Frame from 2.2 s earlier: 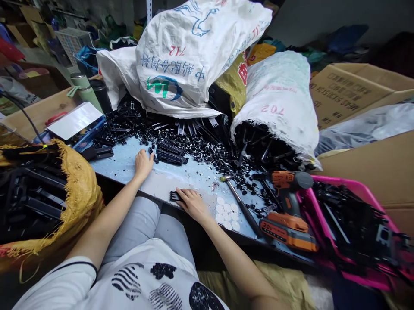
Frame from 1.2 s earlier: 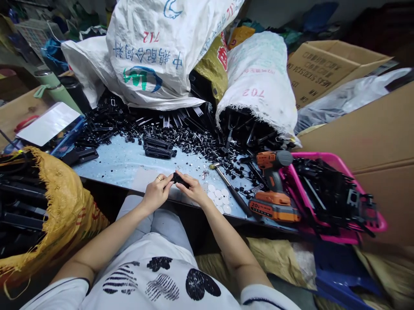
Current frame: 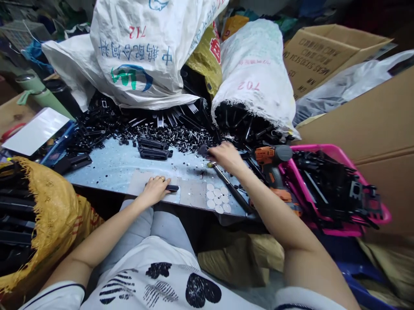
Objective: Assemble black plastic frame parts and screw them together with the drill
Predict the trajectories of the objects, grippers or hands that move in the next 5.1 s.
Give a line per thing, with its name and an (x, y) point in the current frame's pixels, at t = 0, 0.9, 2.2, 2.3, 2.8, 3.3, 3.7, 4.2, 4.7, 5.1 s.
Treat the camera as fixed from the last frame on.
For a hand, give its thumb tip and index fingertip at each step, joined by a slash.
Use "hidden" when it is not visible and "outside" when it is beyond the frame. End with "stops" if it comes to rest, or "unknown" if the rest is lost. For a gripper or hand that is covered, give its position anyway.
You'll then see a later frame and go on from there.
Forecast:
black plastic channel bar: (168, 188) (163, 189) (171, 187) (171, 187) (171, 187) (169, 187) (169, 188) (175, 214) (178, 226) (148, 161)
long black plastic arm: (206, 152) (184, 191) (191, 198) (191, 198) (191, 198) (186, 197) (187, 194) (189, 216) (191, 226) hidden
short black plastic clip: hidden (146, 188) (159, 193) (159, 193) (161, 193) hidden hidden hidden hidden hidden
left hand: (169, 188)/(172, 182) (179, 197)/(175, 185) (157, 172)/(156, 179) (158, 174)/(157, 181) (159, 177)/(158, 181) (181, 200)/(182, 186) (181, 199)/(182, 187) (174, 204)/(169, 206) (164, 235)/(182, 203) (160, 157)/(158, 146)
right hand: (208, 158)/(210, 159) (183, 194)/(187, 190) (189, 185)/(195, 187) (188, 187)/(194, 189) (184, 187)/(192, 189) (186, 198)/(183, 186) (189, 199)/(185, 188) (192, 219)/(198, 212) (180, 197)/(173, 179) (190, 126)/(195, 117)

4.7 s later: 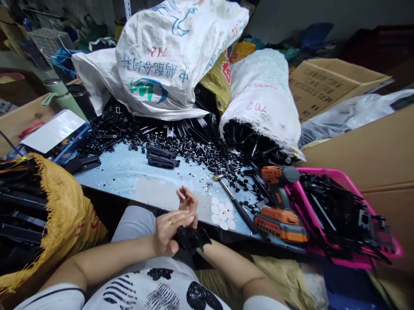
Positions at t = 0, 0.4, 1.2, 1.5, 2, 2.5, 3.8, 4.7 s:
black plastic channel bar: (188, 238) (157, 168) stops
black plastic channel bar: hidden hidden hidden (194, 153) (181, 191) (189, 195) (174, 194) (170, 192)
short black plastic clip: hidden hidden hidden (148, 156) (161, 180) (180, 183) (162, 183) (153, 189)
left hand: (175, 245)/(193, 214) (168, 164)/(167, 153) (116, 137)/(114, 135) (150, 157)/(151, 152) (167, 182)/(167, 178) (178, 188)/(181, 180) (175, 195)/(185, 194) (175, 195)/(180, 187)
right hand: (188, 207)/(182, 188) (199, 136)/(204, 129) (194, 134)/(195, 134) (196, 146)/(189, 147) (178, 195)/(179, 182) (187, 184)/(182, 172) (224, 151)/(229, 146) (225, 146)/(220, 142)

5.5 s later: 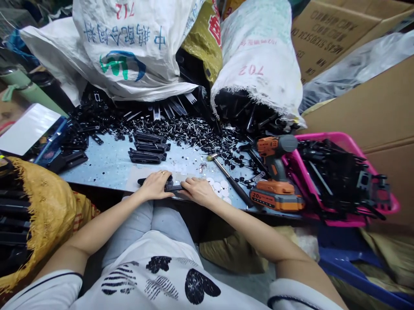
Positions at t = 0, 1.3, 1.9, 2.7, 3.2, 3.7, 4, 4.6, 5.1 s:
black plastic channel bar: (159, 183) (172, 180) (172, 180) (172, 182) (172, 182) (172, 188) (174, 185) (175, 204) (172, 236)
long black plastic arm: (180, 188) (198, 190) (198, 190) (191, 189) (192, 186) (194, 192) (197, 188) (190, 206) (186, 238)
short black plastic clip: (142, 182) (164, 187) (164, 187) hidden hidden hidden hidden hidden hidden
left hand: (175, 194)/(172, 178) (145, 147)/(148, 143) (155, 171)/(155, 169) (184, 193)/(184, 178) (185, 193)/(183, 180) (176, 180)/(173, 183) (178, 174)/(169, 178) (172, 196)/(165, 195) (163, 241)/(176, 212)
right hand: (180, 191)/(184, 186) (192, 144)/(191, 143) (192, 170)/(192, 169) (187, 187)/(184, 179) (191, 192)/(184, 182) (191, 194)/(199, 191) (181, 192)/(189, 181) (192, 209)/(199, 203) (157, 196)/(156, 188)

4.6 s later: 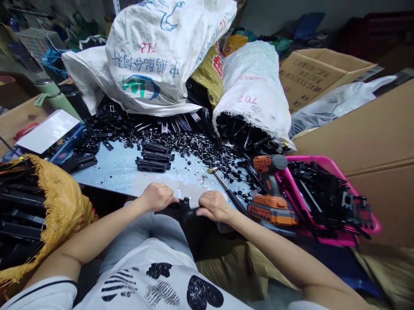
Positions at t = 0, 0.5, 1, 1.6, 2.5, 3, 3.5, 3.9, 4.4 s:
black plastic channel bar: (181, 208) (178, 236) (150, 174) stops
black plastic channel bar: hidden hidden hidden (184, 152) (183, 187) (186, 185) (199, 184) (196, 186) (194, 191)
long black plastic arm: (193, 213) (189, 242) hidden hidden hidden hidden hidden hidden hidden
short black plastic clip: (108, 146) (108, 146) (108, 146) (168, 189) (173, 184) (175, 184) (186, 197) (185, 199) (190, 204)
left hand: (179, 200)/(170, 200) (170, 239)/(182, 215) (132, 151)/(122, 146) (162, 184)/(164, 180) (175, 187)/(179, 178) (177, 185)/(180, 176) (182, 198)/(186, 196) (183, 202)/(188, 197) (190, 206)/(193, 200)
right hand: (196, 213)/(202, 210) (163, 200)/(162, 193) (162, 130)/(168, 123) (179, 158)/(179, 153) (180, 191)/(177, 177) (183, 191)/(183, 175) (195, 194)/(193, 191) (193, 198)/(189, 192) (193, 202)/(193, 193)

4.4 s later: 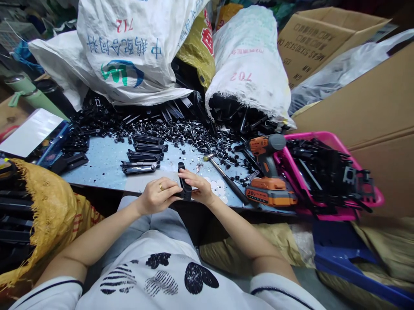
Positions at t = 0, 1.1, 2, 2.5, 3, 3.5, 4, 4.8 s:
black plastic channel bar: (184, 181) (195, 168) (185, 169) (182, 165) (183, 160) (182, 160) (185, 159) (188, 185)
short black plastic clip: (179, 195) (174, 184) (173, 183) (175, 189) (178, 184) (178, 186) (178, 183) (169, 186)
left hand: (180, 196)/(182, 191) (173, 187)/(170, 184) (173, 185)/(170, 188) (176, 185)/(174, 190) (180, 184)/(179, 194) (179, 187)/(180, 196) (179, 185)/(181, 193) (168, 191)/(171, 184)
right hand: (184, 192)/(183, 183) (190, 177)/(189, 178) (183, 176)/(185, 177) (179, 169)/(182, 173) (180, 164)/(179, 166) (180, 166)/(177, 165) (187, 161)/(182, 161) (191, 192)/(186, 177)

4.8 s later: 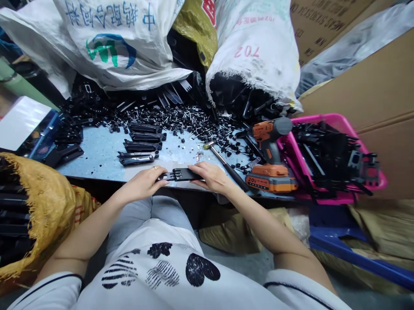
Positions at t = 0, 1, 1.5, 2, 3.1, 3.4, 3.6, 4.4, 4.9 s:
black plastic channel bar: (188, 175) (180, 168) (173, 172) (173, 172) (166, 170) (164, 172) (163, 172) (169, 169) (170, 171)
long black plastic arm: hidden hidden hidden hidden (187, 182) (186, 179) (185, 176) (191, 173) (195, 177)
short black plastic clip: (168, 177) hidden hidden hidden (150, 170) (148, 170) (147, 171) (156, 177) (162, 180)
left hand: (167, 181)/(170, 174) (173, 164)/(177, 154) (165, 174)/(166, 162) (165, 172)/(176, 167) (176, 171)/(179, 169) (181, 185)/(177, 167) (180, 181)/(177, 165) (186, 168)/(184, 159) (168, 148)/(168, 148)
right hand: (192, 182)/(186, 166) (176, 177)/(180, 155) (223, 114)/(226, 109) (231, 88)/(234, 90) (188, 185)/(192, 181) (186, 180)/(189, 177) (186, 178)/(188, 175) (189, 177)/(191, 172) (206, 140)/(205, 141)

